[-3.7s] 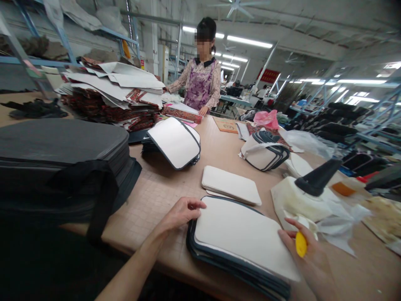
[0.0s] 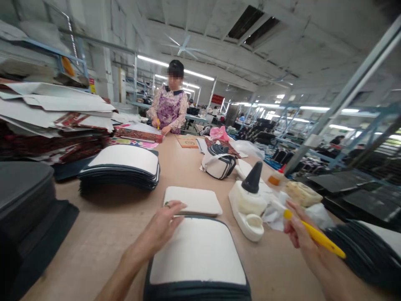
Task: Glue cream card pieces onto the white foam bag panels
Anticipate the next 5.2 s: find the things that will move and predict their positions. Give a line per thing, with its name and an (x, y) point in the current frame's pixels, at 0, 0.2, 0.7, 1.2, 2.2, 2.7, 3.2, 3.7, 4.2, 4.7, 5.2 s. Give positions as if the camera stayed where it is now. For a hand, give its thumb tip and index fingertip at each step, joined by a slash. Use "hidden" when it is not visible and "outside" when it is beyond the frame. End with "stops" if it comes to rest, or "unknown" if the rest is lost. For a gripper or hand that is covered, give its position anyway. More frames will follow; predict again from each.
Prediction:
yellow-handled glue brush: (310, 230) (306, 230) (286, 234) (287, 238) (218, 183) (207, 191) (207, 200) (201, 200) (250, 189) (266, 240) (257, 247)
cream card piece: (193, 201) (194, 200) (193, 200) (194, 201) (192, 202) (190, 202) (188, 202) (186, 200) (202, 181) (208, 246) (206, 255)
left hand: (180, 218)/(188, 211) (183, 205)/(185, 200) (184, 207)/(185, 203) (184, 207)/(187, 203) (185, 209)/(184, 218) unknown
right hand: (291, 221)/(284, 211) (288, 220)/(284, 231) (274, 228)/(274, 234) (277, 244)/(274, 240) (209, 183)/(211, 185) (199, 196)/(204, 199) (198, 201)/(196, 197) (197, 210)/(195, 197) (233, 187)/(237, 174) (248, 238)/(251, 221) (241, 244)/(244, 227)

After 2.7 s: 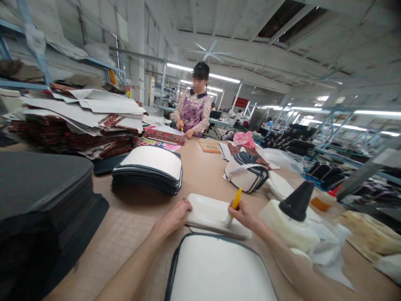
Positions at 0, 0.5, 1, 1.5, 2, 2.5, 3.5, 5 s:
yellow-handled glue brush: (235, 205) (234, 217) (227, 215) (302, 216) (329, 298) outside outside outside
cream card piece: (214, 215) (212, 214) (209, 211) (234, 196) (241, 283) (234, 291) (230, 284) (231, 280)
right hand: (225, 209)/(230, 214) (224, 216)/(222, 211) (222, 226)/(220, 210) (276, 210)/(280, 192) (298, 286)/(299, 259) (285, 290)/(286, 264) (284, 288)/(285, 267) outside

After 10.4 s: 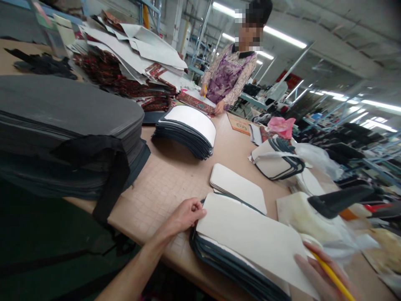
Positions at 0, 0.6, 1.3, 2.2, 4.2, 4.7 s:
yellow-handled glue brush: (329, 272) (318, 274) (312, 268) (302, 290) hidden outside
cream card piece: (254, 238) (242, 229) (240, 225) (242, 226) (288, 265) (258, 248)
dark-edged white foam panel: (241, 247) (241, 247) (241, 247) (241, 247) (289, 267) (258, 250)
left hand: (208, 212)/(201, 214) (213, 209)/(202, 212) (212, 207)/(199, 211) (279, 225)/(271, 220) (254, 238)/(246, 215) (224, 223)/(213, 202)
right hand: (296, 255)/(303, 244) (291, 253)/(296, 242) (289, 247)/(290, 239) (286, 266)/(287, 257) unknown

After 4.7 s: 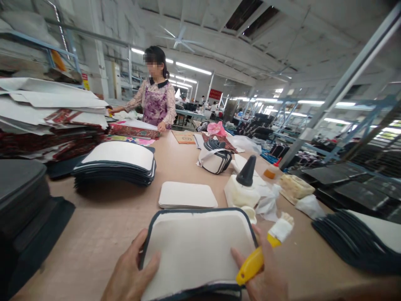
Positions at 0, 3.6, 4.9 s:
yellow-handled glue brush: (260, 255) (259, 254) (184, 268)
cream card piece: (199, 251) (206, 251) (191, 248)
dark-edged white foam panel: (199, 253) (203, 254) (189, 250)
left hand: (160, 247)/(154, 230) (155, 278)/(167, 228) (159, 251)/(156, 231)
right hand: (236, 248)/(252, 227) (239, 245)/(248, 239) (177, 263)/(171, 257)

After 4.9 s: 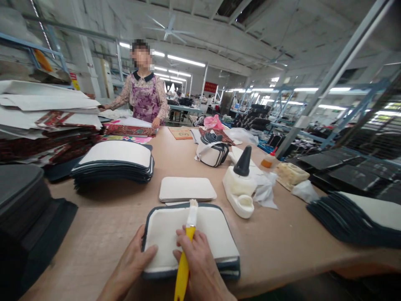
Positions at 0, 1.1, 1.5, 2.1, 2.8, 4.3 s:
yellow-handled glue brush: (185, 255) (187, 248) (222, 234) (248, 230) (241, 233) (270, 202)
cream card piece: (191, 237) (192, 236) (186, 241) (192, 238) (188, 238) (213, 197)
left hand: (161, 241)/(158, 225) (158, 241)/(158, 225) (155, 246)/(159, 227) (156, 240)/(155, 223) (157, 237)/(155, 219) (146, 227)/(144, 219)
right hand: (179, 251)/(173, 246) (184, 243)/(176, 232) (210, 230)/(210, 220) (229, 229)/(248, 208) (227, 229)/(231, 218) (244, 196)/(252, 185)

